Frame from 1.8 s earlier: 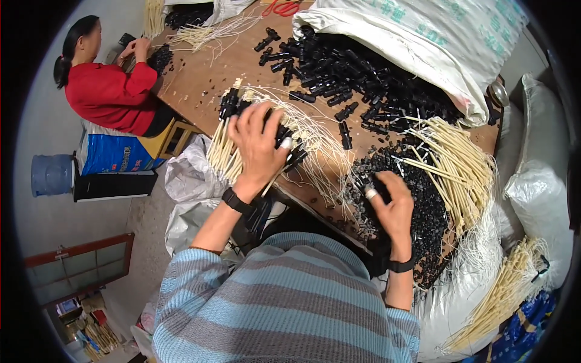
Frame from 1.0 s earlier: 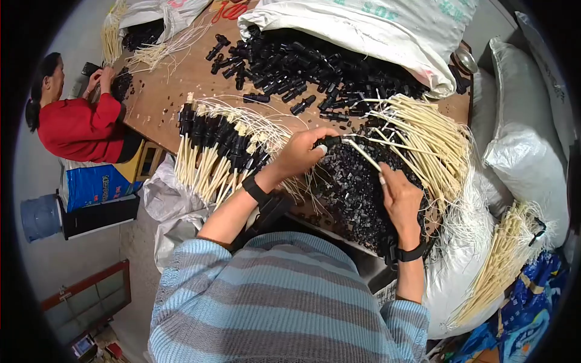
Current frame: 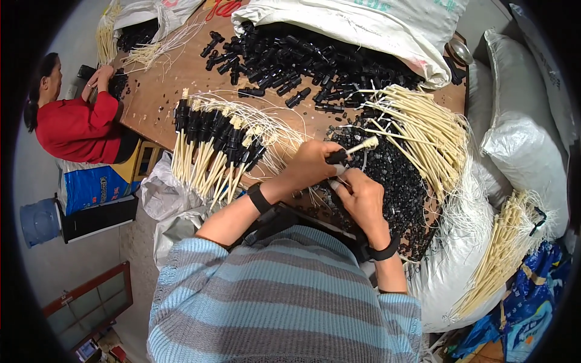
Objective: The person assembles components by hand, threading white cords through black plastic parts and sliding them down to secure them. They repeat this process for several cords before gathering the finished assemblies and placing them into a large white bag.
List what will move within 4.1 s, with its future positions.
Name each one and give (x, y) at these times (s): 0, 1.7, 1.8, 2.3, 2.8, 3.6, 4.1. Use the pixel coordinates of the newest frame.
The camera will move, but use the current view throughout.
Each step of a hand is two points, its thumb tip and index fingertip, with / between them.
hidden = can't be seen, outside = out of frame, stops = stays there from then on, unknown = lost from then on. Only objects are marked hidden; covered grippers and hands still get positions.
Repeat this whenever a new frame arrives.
cream stick with white cord: (352, 150) hidden (357, 178) (358, 171) (359, 164) (367, 177) (373, 186)
black plastic tube fitting: (337, 157) (334, 171) (332, 174) (331, 171) (339, 166) (349, 170) (338, 173)
left hand: (337, 168)/(344, 158) (323, 182)/(345, 165) (325, 181)/(340, 161) (325, 174)/(336, 161) (333, 173)/(345, 160) (331, 174)/(346, 164) (340, 179)/(348, 168)
right hand: (338, 183)/(342, 174) (343, 183)/(343, 173) (344, 183)/(346, 171) (352, 183)/(353, 178) stops

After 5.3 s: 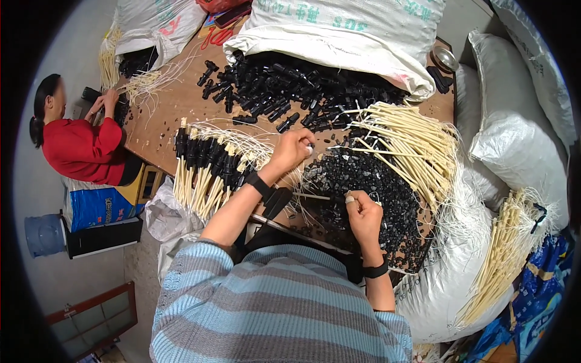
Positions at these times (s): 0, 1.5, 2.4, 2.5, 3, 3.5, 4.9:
cream stick with white cord: (325, 198) (369, 194) (343, 193) (342, 189) (255, 177) (181, 166) hidden
black plastic tube fitting: (340, 200) hidden (330, 194) (329, 191) (314, 186) (184, 139) hidden
black plastic tube fitting: (288, 123) (288, 123) (288, 123) (288, 123) (288, 123) (288, 123) (313, 150)
left hand: (310, 149)/(315, 145) (332, 183)/(342, 175) (327, 201)/(334, 192) (325, 198)/(332, 189) (300, 196)/(308, 182) (192, 145)/(181, 127) (309, 151)/(321, 145)
right hand: (350, 197)/(349, 196) (342, 191)/(344, 191) (345, 208)/(337, 191) (342, 204)/(333, 188) (314, 192)/(318, 184) (308, 183)/(306, 167) (362, 197)/(362, 192)

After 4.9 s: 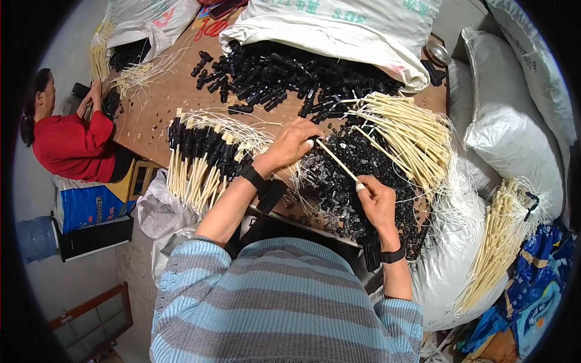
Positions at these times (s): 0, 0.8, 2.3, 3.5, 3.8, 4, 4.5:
cream stick with white cord: (339, 162) (330, 147) (311, 194) hidden hidden (364, 185) (360, 187)
black plastic tube fitting: (311, 139) (318, 156) (325, 193) hidden hidden (338, 179) (342, 186)
left hand: (307, 141)/(318, 134) (322, 165)/(326, 159) (310, 171)/(317, 170) (342, 185)/(354, 182) (332, 178)/(345, 174) (330, 179)/(338, 168) (335, 189)/(348, 175)
right hand: (361, 186)/(360, 181) (338, 183)/(341, 179) (333, 188)/(331, 183) (343, 183)/(336, 177) (344, 182)/(341, 181) (342, 177)/(344, 174) (361, 183)/(357, 174)

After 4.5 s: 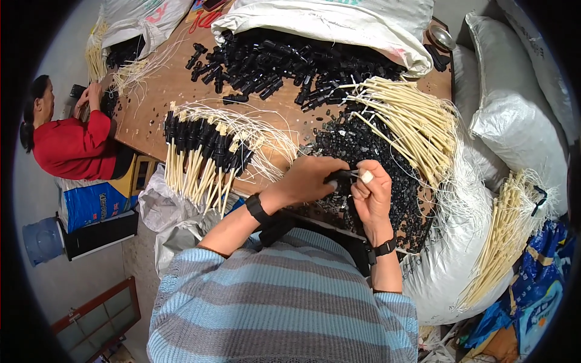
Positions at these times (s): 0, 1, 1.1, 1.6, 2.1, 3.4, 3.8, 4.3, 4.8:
cream stick with white cord: (359, 176) (261, 148) (221, 124) hidden hidden hidden hidden hidden hidden
black plastic tube fitting: (338, 176) (247, 156) (212, 140) hidden hidden hidden hidden hidden hidden
cream stick with white cord: hidden hidden hidden (370, 127) (386, 137) (358, 177) (315, 136) (325, 153) (325, 163)
black plastic tube fitting: hidden hidden hidden (316, 111) (312, 131) (344, 177) (304, 144) (313, 155) (324, 173)
left hand: (332, 178)/(345, 164) (237, 159)/(241, 146) (210, 147)/(207, 134) (306, 120)/(312, 108) (312, 133)/(312, 126) (336, 175)/(339, 169) (309, 154)/(310, 151) (304, 161)/(317, 150) (312, 173)/(329, 162)
right hand: (359, 172)/(355, 163) (283, 155)/(286, 136) (296, 142)/(302, 120) (391, 140)/(394, 133) (412, 128)/(414, 128) (361, 173)/(361, 165) (350, 178)/(353, 174) (341, 169)/(340, 162) (332, 173)/(330, 167)

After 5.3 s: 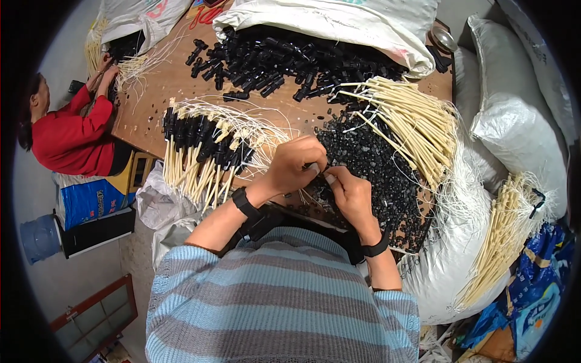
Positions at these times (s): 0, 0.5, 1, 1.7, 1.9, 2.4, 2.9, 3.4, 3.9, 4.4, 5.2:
cream stick with white cord: (328, 171) (328, 180) (336, 153) (340, 145) (335, 150) (330, 156) (325, 161) (321, 166) (318, 168) (321, 166) hidden
black plastic tube fitting: (324, 168) (321, 164) (319, 161) (326, 156) (325, 153) (334, 164) (337, 167) (340, 170) (338, 170) (340, 168) hidden
left hand: (314, 166)/(321, 163) (313, 181)/(329, 162) (323, 169)/(329, 161) (331, 169)/(338, 162) (314, 160)/(326, 148) (320, 165)/(334, 157) (329, 165)/(338, 156) (314, 119)/(324, 110) (313, 124)/(320, 115) (326, 146)/(332, 141) (340, 168)/(345, 160)
right hand: (332, 173)/(331, 169) (335, 171)/(335, 169) (329, 182)/(330, 177) (343, 176)/(342, 172) (349, 169)/(349, 166) (345, 167)/(344, 165) (345, 170)/(344, 164) (353, 169)/(349, 167) (349, 170)/(347, 169) (350, 166)/(347, 167) (345, 170)/(342, 169)

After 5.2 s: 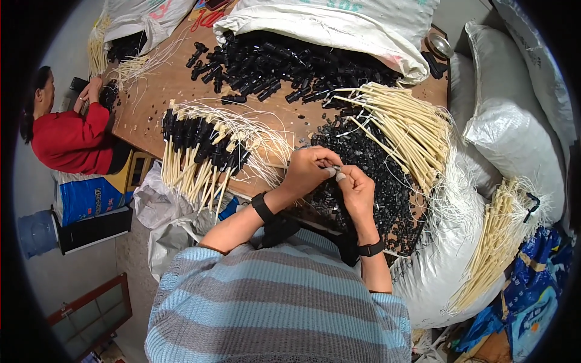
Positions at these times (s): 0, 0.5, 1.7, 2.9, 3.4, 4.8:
bundle of cream sticks with black fittings and cords: (202, 152) (202, 152) (202, 152) (203, 147) (201, 146) (189, 145)
left hand: (333, 172)/(337, 164) (334, 172)/(336, 166) (316, 182)/(324, 174) (172, 127)/(169, 115) (163, 137)/(160, 123) (228, 147)/(219, 134)
right hand: (338, 174)/(335, 173) (339, 175)/(338, 176) (332, 182)/(334, 176) (248, 127)/(242, 117) (246, 130)/(238, 124) (237, 130)/(232, 121)

